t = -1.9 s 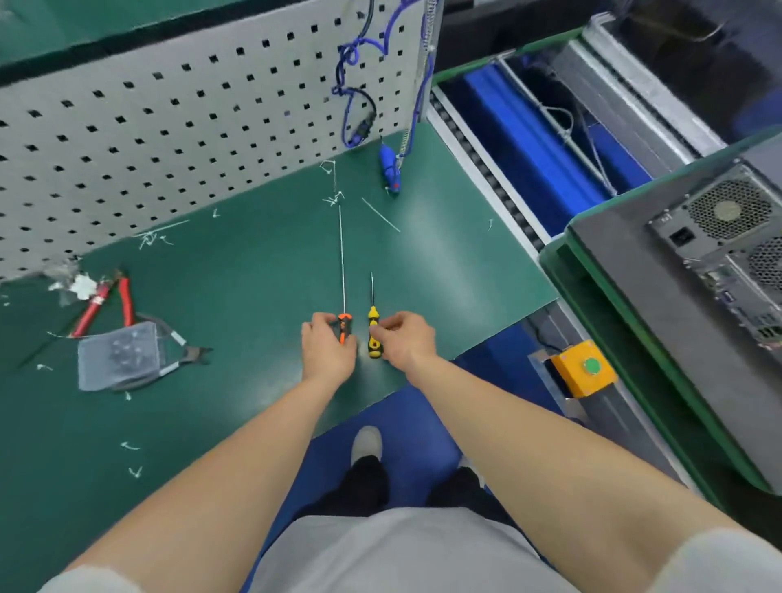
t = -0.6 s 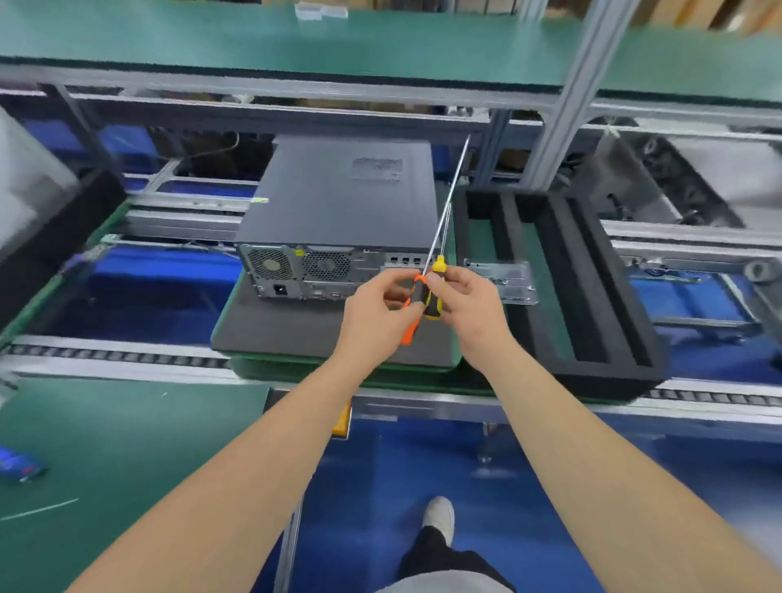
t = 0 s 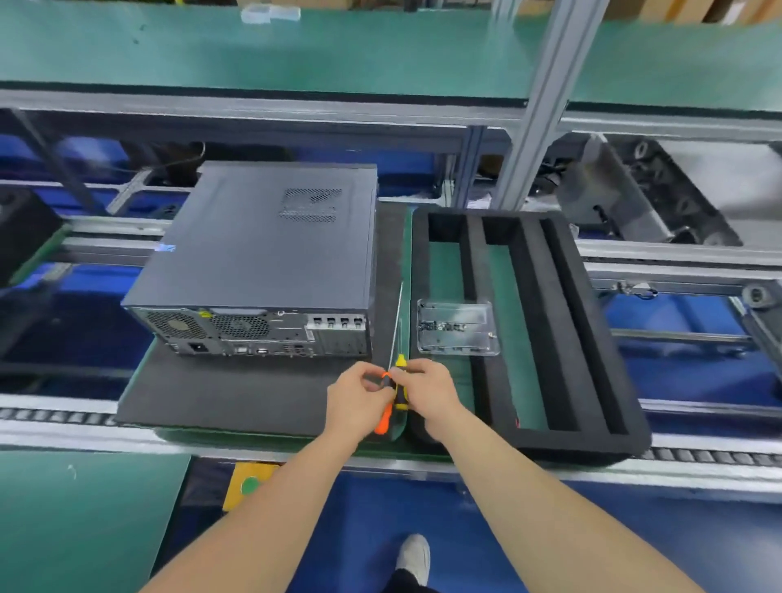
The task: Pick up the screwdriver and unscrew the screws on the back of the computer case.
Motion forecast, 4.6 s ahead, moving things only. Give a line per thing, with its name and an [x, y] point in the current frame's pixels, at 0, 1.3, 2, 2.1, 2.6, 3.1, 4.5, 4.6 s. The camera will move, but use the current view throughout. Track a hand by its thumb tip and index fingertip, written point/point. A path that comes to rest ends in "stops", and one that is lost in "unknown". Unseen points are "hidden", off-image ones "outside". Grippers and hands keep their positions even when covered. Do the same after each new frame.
yellow and black screwdriver: [401, 363] [399, 303] [313, 368] [308, 368] [318, 384] [338, 382] [340, 375] [339, 374]
left hand: [390, 390]/[388, 373] [342, 333]/[361, 343] [284, 325]/[299, 321] [280, 321]/[296, 319] [285, 315]/[294, 318] [316, 318]/[325, 319] [347, 329]/[353, 322] [348, 329]/[354, 323]
right hand: [392, 370]/[393, 372] [406, 304]/[395, 303] [322, 357]/[306, 357] [315, 358]/[299, 359] [323, 375]/[309, 377] [344, 374]/[330, 373] [346, 369]/[328, 366] [346, 368]/[327, 366]

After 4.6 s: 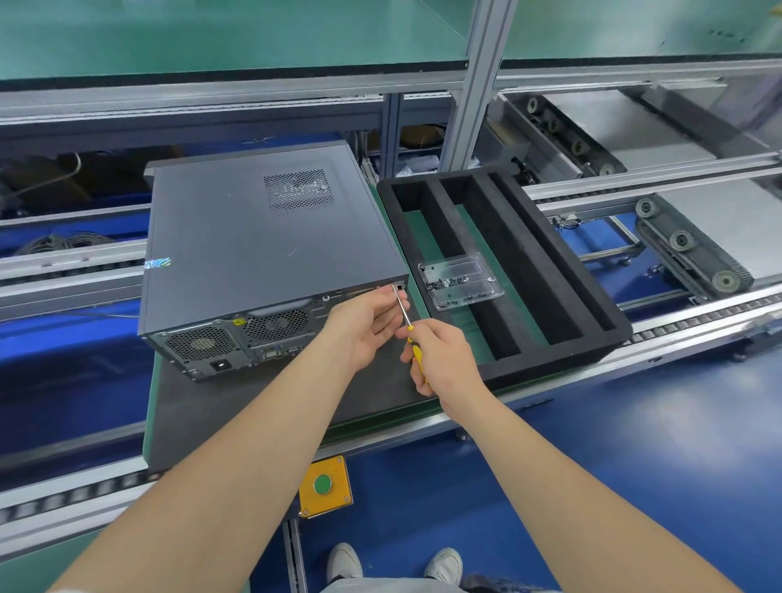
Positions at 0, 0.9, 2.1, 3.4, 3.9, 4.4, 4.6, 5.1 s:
yellow and black screwdriver: [413, 337] [414, 337] [415, 339] [402, 341] [297, 359] [248, 386] stops
left hand: [397, 298]/[398, 291] [395, 296]/[399, 289] [399, 282]/[400, 289] [340, 308]/[360, 300] [257, 325]/[281, 317] [230, 339]/[244, 324] stops
right hand: [413, 331]/[395, 334] [418, 330]/[398, 336] [413, 331]/[402, 336] [401, 334]/[383, 339] [291, 349]/[279, 358] [244, 373]/[229, 384] stops

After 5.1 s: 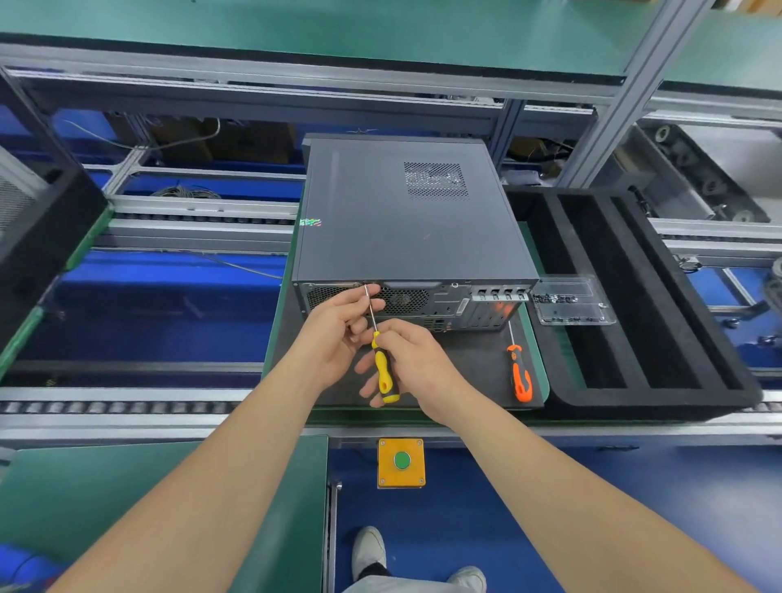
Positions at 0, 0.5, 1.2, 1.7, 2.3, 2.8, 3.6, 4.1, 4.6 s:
right hand: [379, 336]/[360, 342] [365, 336]/[352, 341] [342, 338]/[357, 342] [358, 358]/[349, 360] [340, 352]/[371, 357] [349, 334]/[340, 355] [342, 354]/[363, 346] [335, 341]/[336, 352] [350, 356]/[348, 352]

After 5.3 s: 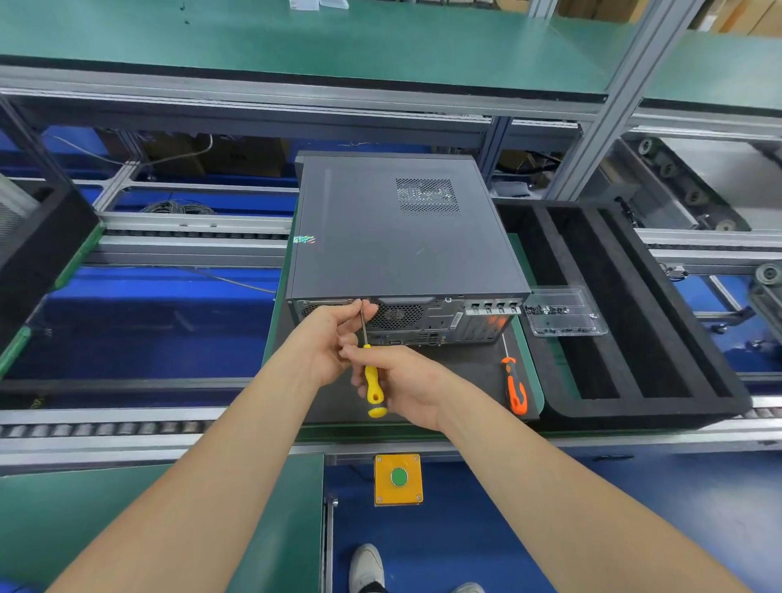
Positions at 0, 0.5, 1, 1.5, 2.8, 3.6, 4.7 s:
right hand: [341, 352]/[352, 373] [359, 360]/[343, 365] [338, 355]/[342, 360] [366, 352]/[340, 355] [340, 352]/[355, 363] [348, 373]/[338, 373] [357, 379]/[356, 377]

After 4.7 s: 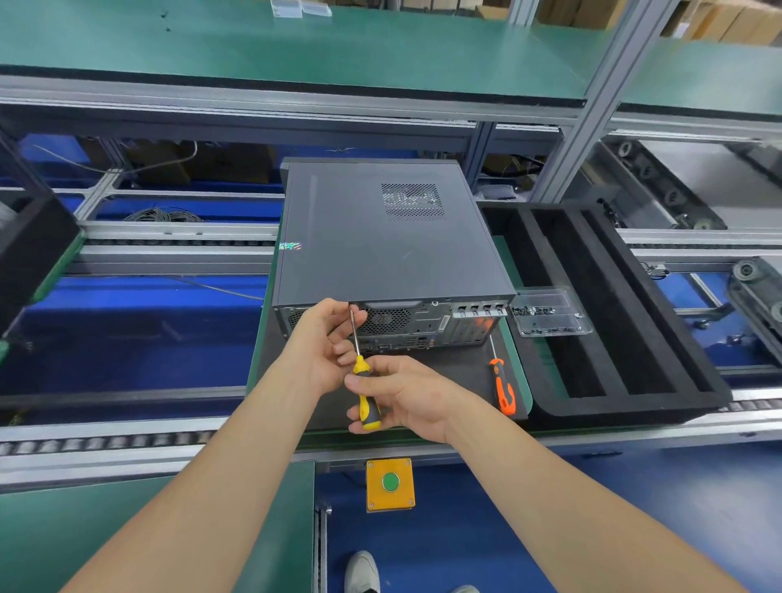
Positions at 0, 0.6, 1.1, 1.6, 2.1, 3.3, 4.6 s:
left hand: [351, 310]/[361, 313] [350, 312]/[360, 315] [350, 312]/[359, 315] [349, 311]/[359, 316] [354, 314]/[359, 315] [351, 320]/[362, 312] [355, 328]/[364, 314]
right hand: [345, 385]/[344, 383] [345, 381]/[341, 382] [346, 378]/[340, 380] [341, 377]/[340, 378] [332, 378]/[347, 373] [360, 357]/[347, 373] [363, 358]/[345, 367]

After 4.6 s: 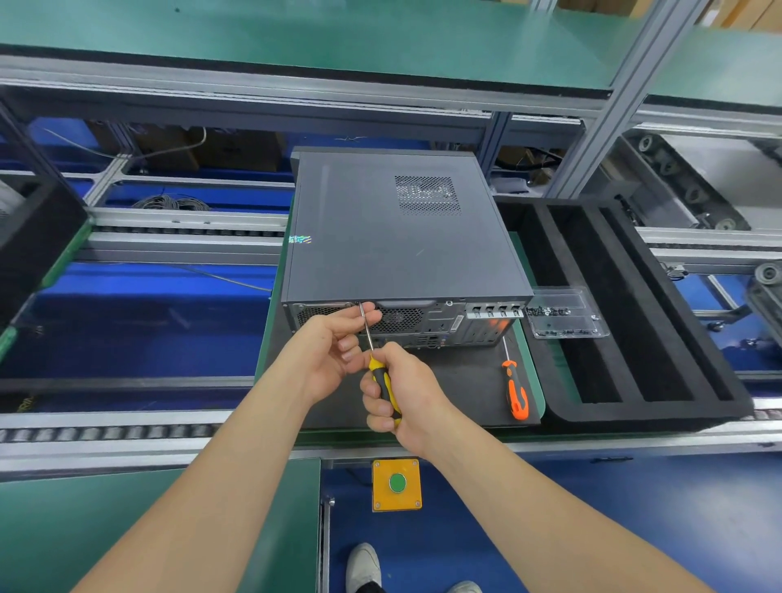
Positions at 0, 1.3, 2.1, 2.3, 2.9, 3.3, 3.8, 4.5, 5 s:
yellow and black screwdriver: [376, 366] [377, 366] [364, 367] [363, 363] [376, 364] [385, 365] [384, 367] [380, 358] [383, 337]
left hand: [366, 326]/[375, 312] [363, 321]/[375, 311] [358, 317]/[372, 309] [360, 312]/[373, 309] [360, 310]/[376, 309] [361, 311]/[369, 311] [361, 313]/[371, 313] [360, 311]/[367, 313] [354, 311]/[359, 313]
right hand: [374, 358]/[356, 367] [372, 356]/[358, 368] [346, 352]/[336, 363] [333, 355]/[340, 363] [339, 358]/[354, 369] [350, 353]/[366, 376] [378, 357]/[364, 368] [373, 345]/[359, 355] [369, 307]/[360, 328]

